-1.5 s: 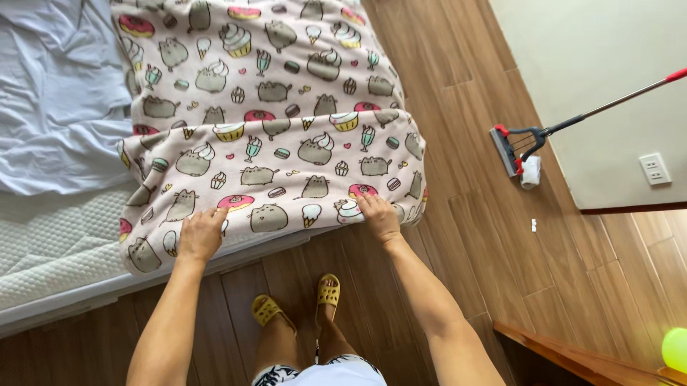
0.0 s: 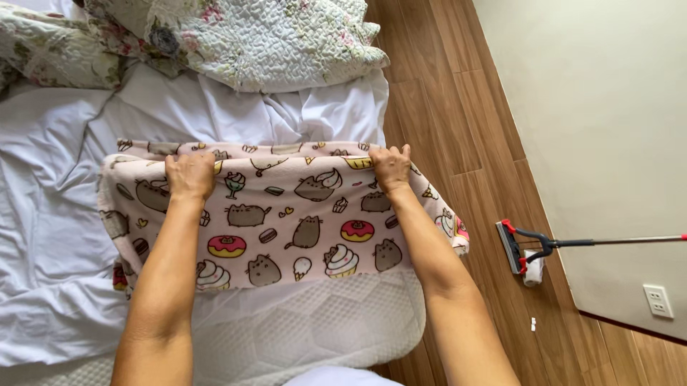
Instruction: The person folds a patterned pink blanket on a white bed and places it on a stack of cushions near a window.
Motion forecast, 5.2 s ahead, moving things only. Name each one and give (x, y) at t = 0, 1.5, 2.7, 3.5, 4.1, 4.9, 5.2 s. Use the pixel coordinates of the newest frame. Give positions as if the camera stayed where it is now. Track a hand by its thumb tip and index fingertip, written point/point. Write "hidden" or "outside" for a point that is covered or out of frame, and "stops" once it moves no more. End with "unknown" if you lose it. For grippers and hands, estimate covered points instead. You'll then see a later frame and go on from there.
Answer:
pink cat-patterned blanket: (281, 214) (299, 196) (289, 210) (279, 214) (274, 202) (296, 185) (298, 186)
left hand: (202, 165)/(207, 169) (244, 199)/(217, 182) (136, 271)/(145, 265) (230, 237)/(216, 216) (309, 260)/(311, 217) (261, 228)/(244, 205) (233, 233)/(218, 207)
right hand: (376, 152)/(375, 157) (299, 183)/(311, 160) (254, 222)/(265, 200) (293, 243)/(301, 223) (353, 224)/(363, 206) (306, 211)/(316, 188) (267, 214)/(276, 192)

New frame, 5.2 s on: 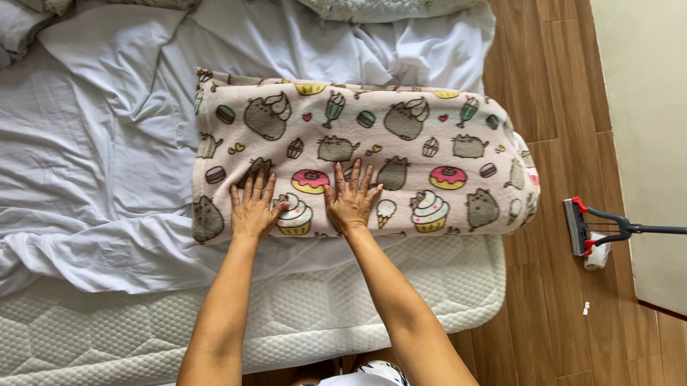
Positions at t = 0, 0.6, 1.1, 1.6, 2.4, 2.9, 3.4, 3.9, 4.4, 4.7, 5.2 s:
pink cat-patterned blanket: (363, 159) (364, 165) (363, 162) (346, 174) (417, 184) (413, 178) (414, 175) (415, 182) (407, 186) (375, 204) (284, 233)
left hand: (288, 203)/(274, 173) (249, 189)/(220, 189) (238, 185)/(239, 192) (301, 199)/(297, 165) (390, 180)/(401, 174) (358, 178)/(347, 149) (377, 174)/(362, 144) (360, 161)/(315, 136) (357, 184)/(347, 179) (304, 208)/(304, 208) (165, 262)/(168, 256)
right hand: (326, 186)/(338, 163) (291, 179)/(304, 155) (291, 177)/(305, 153) (345, 156)/(353, 140) (438, 174)/(441, 155) (357, 169)/(357, 143) (414, 128)/(427, 107) (403, 164)/(432, 147) (402, 167)/(436, 151) (360, 180)/(397, 151) (226, 221)/(259, 183)

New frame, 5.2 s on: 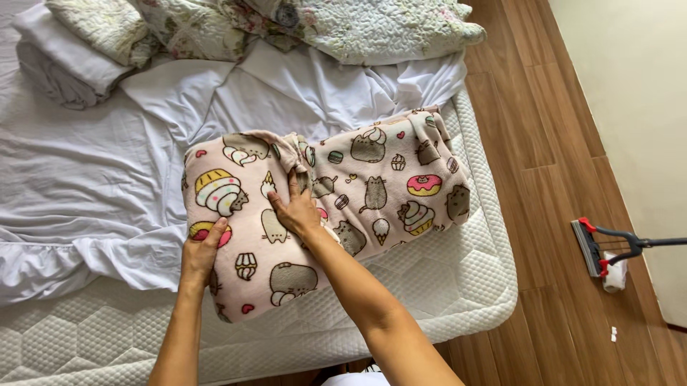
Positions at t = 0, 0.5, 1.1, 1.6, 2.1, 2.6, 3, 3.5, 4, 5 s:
pink cat-patterned blanket: (317, 204) (334, 197) (394, 166) (405, 159) (409, 167) (408, 171) (401, 173) (396, 171) (397, 157) (398, 157)
left hand: (224, 221)/(223, 222) (301, 215)/(282, 215) (451, 187)/(443, 166) (468, 193)/(470, 168) (419, 175)/(391, 141) (410, 156)/(388, 154) (397, 158)/(385, 167) (382, 153)/(366, 150) (392, 162)/(343, 152) (368, 154)/(329, 163)
right hand: (269, 193)/(294, 166) (318, 183)/(316, 180) (453, 130)/(424, 142) (410, 145)/(412, 113) (425, 151)/(441, 123) (431, 152)/(451, 133) (427, 153)/(446, 134) (420, 152)/(440, 134) (419, 138)/(441, 123) (425, 136)/(439, 122)

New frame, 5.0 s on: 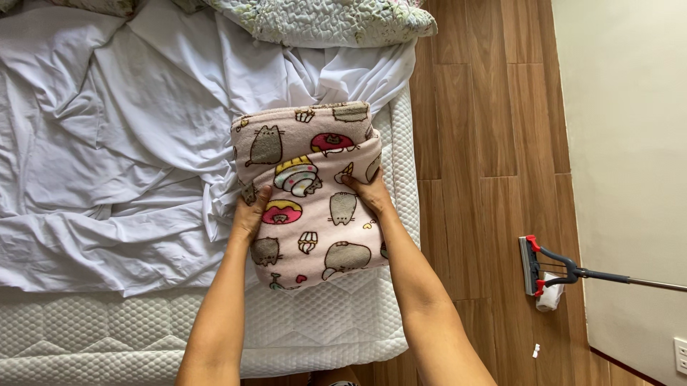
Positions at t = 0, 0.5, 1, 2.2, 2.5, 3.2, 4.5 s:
pink cat-patterned blanket: (311, 195) (305, 241) (298, 338) (539, 268) (576, 168) outside outside
left hand: (267, 192)/(238, 185) (234, 251)/(224, 225) (172, 378)/(188, 307) (473, 295)/(412, 253) (539, 158)/(468, 155) outside outside
right hand: (342, 179)/(370, 159) (347, 226)/(365, 200) (357, 331)/(382, 270) (653, 253)/(619, 187) (672, 142)/(638, 117) outside outside

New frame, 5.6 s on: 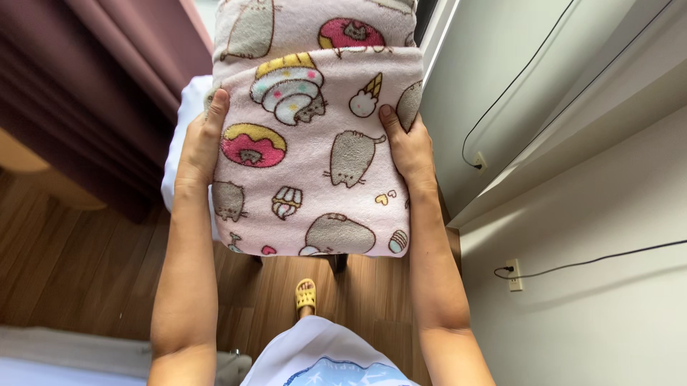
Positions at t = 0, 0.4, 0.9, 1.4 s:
pink cat-patterned blanket: (315, 123) (320, 110) (329, 110) (331, 144)
left hand: (222, 88)/(228, 98) (265, 76)/(268, 82) (283, 75)/(280, 91) (324, 108)/(310, 90)
right hand: (381, 109)/(402, 103) (367, 88)/(383, 94) (375, 88)/(384, 97) (328, 106)/(353, 86)

